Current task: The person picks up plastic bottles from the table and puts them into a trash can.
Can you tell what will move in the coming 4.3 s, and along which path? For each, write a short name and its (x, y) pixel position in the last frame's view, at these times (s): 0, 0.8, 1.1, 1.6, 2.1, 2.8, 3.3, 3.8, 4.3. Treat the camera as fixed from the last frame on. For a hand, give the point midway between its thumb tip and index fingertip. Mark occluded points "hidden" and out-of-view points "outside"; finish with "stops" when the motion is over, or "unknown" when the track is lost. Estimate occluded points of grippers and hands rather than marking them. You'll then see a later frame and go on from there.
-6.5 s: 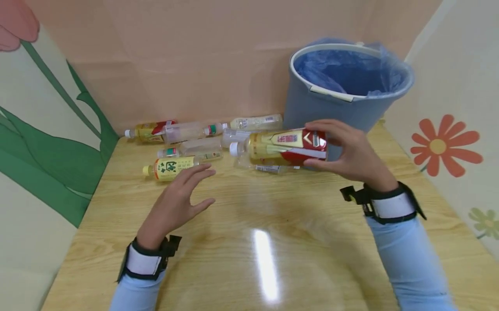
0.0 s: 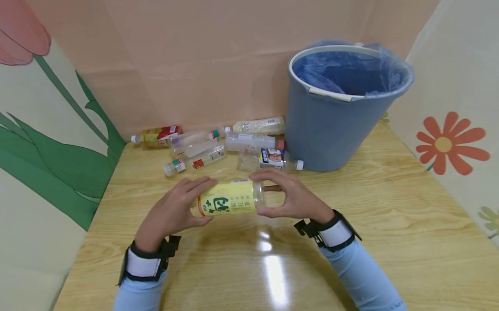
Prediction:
bottle with yellow label and yellow cap: (224, 198) (230, 190) (237, 186) (288, 132) (366, 62) (377, 69) hidden hidden hidden
left hand: (228, 200) (232, 194) (228, 189) (227, 185) (224, 185) (224, 186) (225, 186) (222, 185) (215, 181)
right hand: (268, 196) (270, 187) (278, 182) (333, 135) (412, 66) (424, 56) (400, 72) (366, 93) (319, 120)

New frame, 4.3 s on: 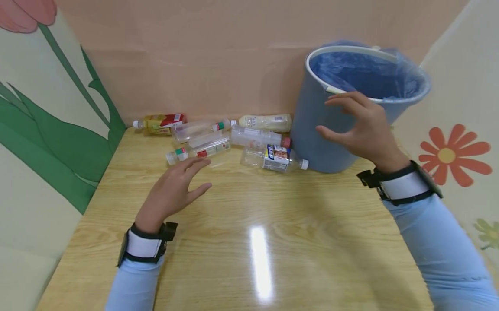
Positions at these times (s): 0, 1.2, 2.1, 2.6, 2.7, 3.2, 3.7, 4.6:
clear bottle with blue portrait label: (274, 157) (273, 156) (272, 156) (271, 157) (271, 157) (283, 136) (290, 128) (322, 79)
left hand: (223, 174) (225, 177) (235, 186) (236, 186) (237, 186) (254, 178) (274, 172) (307, 155)
right hand: (336, 120) (292, 155) (291, 158) (291, 159) (291, 159) (306, 142) (314, 134) (352, 90)

